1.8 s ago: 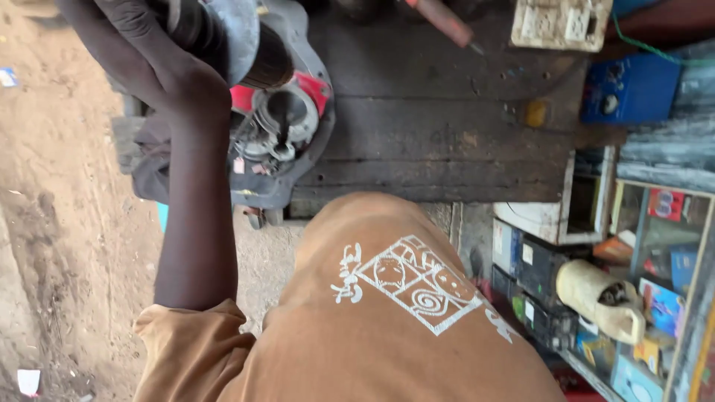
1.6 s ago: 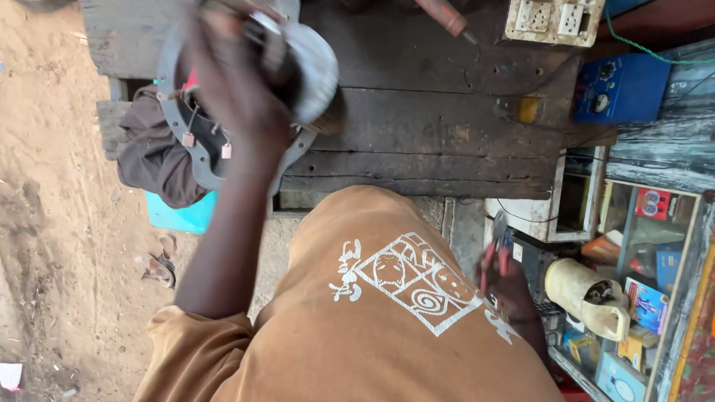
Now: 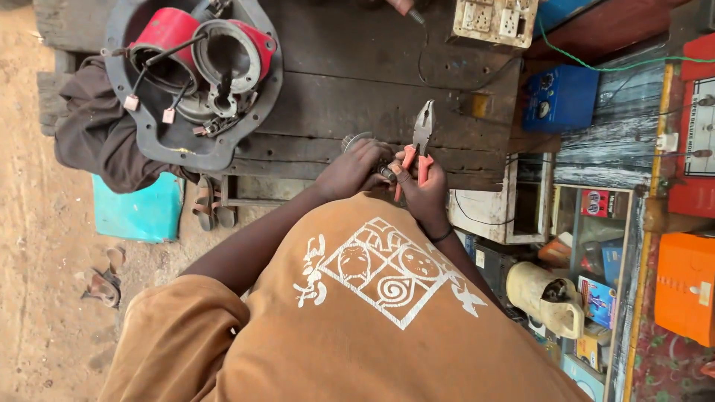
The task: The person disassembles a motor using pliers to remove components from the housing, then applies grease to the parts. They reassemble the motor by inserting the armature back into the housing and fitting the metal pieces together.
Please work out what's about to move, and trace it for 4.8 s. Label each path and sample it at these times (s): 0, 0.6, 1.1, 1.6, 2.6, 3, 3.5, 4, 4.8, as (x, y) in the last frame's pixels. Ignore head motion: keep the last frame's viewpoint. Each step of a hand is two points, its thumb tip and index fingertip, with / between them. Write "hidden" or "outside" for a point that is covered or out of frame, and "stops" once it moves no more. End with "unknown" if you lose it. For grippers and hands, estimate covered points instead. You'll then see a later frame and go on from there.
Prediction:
motor armature with round silver end plate: (375, 162) (334, 125) (327, 100) (339, 102) (351, 103) (353, 102) (353, 103) (354, 108) (357, 108)
pliers with pink-red handles: (419, 145) (370, 143) (367, 195) (382, 144) (359, 134) stops
left hand: (388, 183)/(388, 156) (338, 130)/(342, 112) (337, 106)/(331, 83) (350, 99)/(334, 83) (358, 113)/(353, 91) (363, 114)/(355, 92) (364, 115)/(356, 90) stops
right hand: (394, 167)/(401, 152) (361, 153)/(358, 144) (351, 210)/(351, 202) (386, 167)/(383, 152) (379, 190)/(357, 147) (375, 186)/(355, 143) (375, 184)/(357, 139) (373, 184)/(355, 141) (369, 171)/(350, 142)

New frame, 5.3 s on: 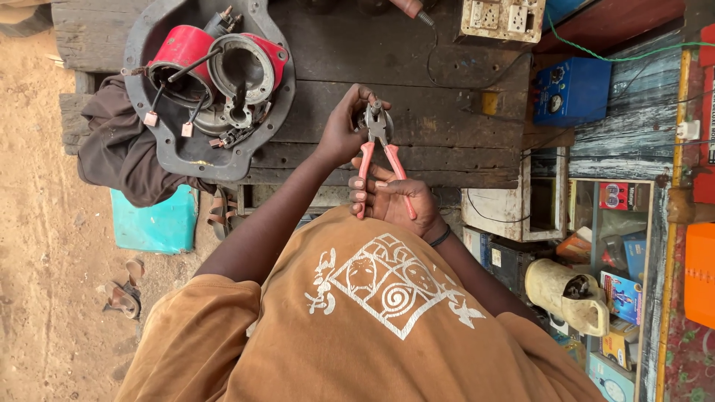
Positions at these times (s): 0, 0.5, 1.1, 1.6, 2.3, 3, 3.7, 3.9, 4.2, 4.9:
motor armature with round silver end plate: (373, 119) (374, 122) (377, 123) (377, 123) (388, 124) (372, 121) (366, 126) (365, 129) stops
left hand: (377, 128)/(373, 107) (381, 126)/(373, 104) (402, 140)/(409, 160) (408, 146)/(404, 158) (393, 106)/(386, 91) (374, 100)/(387, 77) (370, 108)/(386, 93) stops
right hand: (382, 185)/(350, 162) (379, 192)/(358, 163) (388, 179)/(370, 168) (393, 173)/(365, 180) (370, 179)/(354, 178) (373, 199)/(348, 176) (383, 197)/(356, 185) (383, 196)/(357, 185) (384, 198)/(359, 186) (372, 193)/(346, 178)

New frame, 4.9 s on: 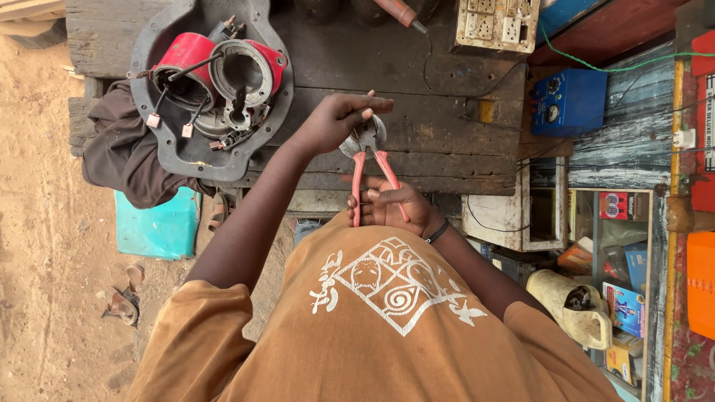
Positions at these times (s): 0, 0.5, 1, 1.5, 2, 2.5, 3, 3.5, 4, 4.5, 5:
pliers with pink-red handles: (369, 152) (375, 154) (377, 153) (383, 160) (380, 157) (376, 160) (383, 160) (390, 168) (384, 164) (381, 160) (383, 155)
left hand: (373, 112)/(389, 100) (386, 114)/(402, 103) (368, 118)/(365, 109) (398, 169)/(400, 192) (403, 167)/(401, 187) (395, 162)/(390, 176) (399, 170)/(399, 183) (411, 186)/(406, 195) (409, 178)/(396, 193) (406, 168)/(399, 188) (362, 144)/(367, 159)
right hand: (372, 194)/(347, 180) (370, 192)/(352, 184) (371, 184)/(356, 183) (376, 195)/(367, 199) (380, 196)/(367, 198) (379, 197)/(361, 199) (386, 207)/(359, 206) (385, 210)/(373, 207) (388, 187)/(364, 212) (379, 193)/(364, 210) (378, 187)/(359, 197)

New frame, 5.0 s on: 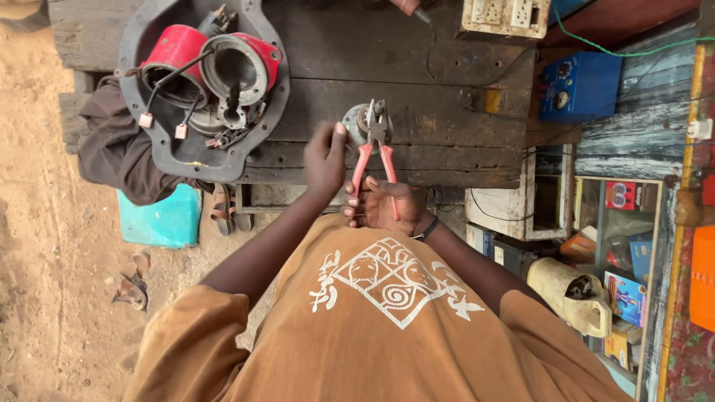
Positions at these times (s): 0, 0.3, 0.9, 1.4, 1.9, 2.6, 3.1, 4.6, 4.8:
pliers with pink-red handles: (375, 145) (372, 140) (369, 142) (368, 143) (367, 145) (360, 146) (360, 148) (366, 151) (369, 151)
left hand: (355, 133)/(361, 148) (379, 130)/(363, 92) (373, 126)/(371, 98) (369, 127)/(365, 88) (361, 133)/(373, 97) (364, 133)/(366, 100) (364, 136)/(368, 103) (368, 139)/(376, 107) (369, 141)/(377, 106)
right hand: (371, 178)/(352, 189) (369, 176)/(346, 185) (365, 200)/(330, 186) (370, 201)/(331, 188) (375, 211)/(327, 176) (371, 212)/(323, 187) (367, 212)/(339, 183) (377, 211)/(347, 195) (379, 210)/(352, 195)

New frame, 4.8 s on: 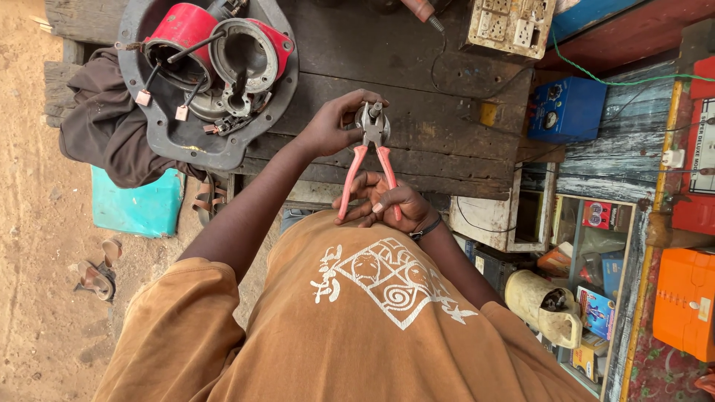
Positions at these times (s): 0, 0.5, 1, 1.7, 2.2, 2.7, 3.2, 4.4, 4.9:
pliers with pink-red handles: (372, 145) (376, 146) (377, 146) (369, 146) (367, 143) (371, 144) (367, 142) (353, 135) (351, 146)
left hand: (372, 136)/(384, 103) (370, 136)/(384, 103) (369, 136)/(384, 103) (373, 137)/(385, 104) (375, 135)/(384, 101) (376, 136)/(386, 101) (363, 142)/(366, 102) (362, 154)/(364, 148) (358, 148)/(371, 158)
right hand: (376, 205)/(350, 188) (387, 205)/(365, 192) (382, 206)/(367, 194) (366, 178)/(339, 186) (361, 174)/(340, 185) (359, 178)/(347, 187) (359, 173)/(345, 186) (339, 173)/(333, 178) (340, 185)/(331, 193)

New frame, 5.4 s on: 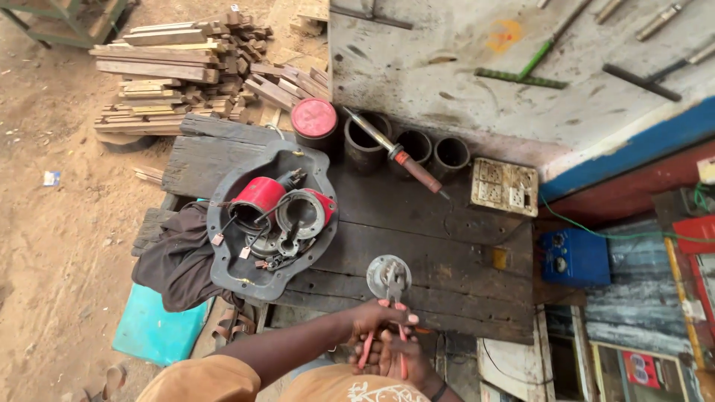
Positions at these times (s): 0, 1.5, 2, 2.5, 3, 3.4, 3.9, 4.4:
motor armature with round silver end plate: (389, 276) (389, 276) (389, 276) (389, 276) (406, 285) (405, 284) (402, 286) (402, 290)
pliers with pink-red handles: (391, 303) (406, 324) (403, 316) (415, 314) (415, 315) (442, 328) (445, 345) (448, 320)
left hand: (414, 321)/(405, 329) (425, 339)/(418, 348) (423, 336)/(412, 346) (406, 287)/(402, 274) (410, 291)/(417, 273) (410, 284)/(407, 274) (404, 278)/(406, 269) (407, 286)/(404, 271)
right hand: (387, 332)/(365, 337) (385, 363)/(378, 354) (384, 352)/(380, 342) (403, 349)/(388, 352) (420, 368)/(385, 323) (435, 377)/(418, 327) (443, 363)/(442, 361) (446, 341)/(463, 341)

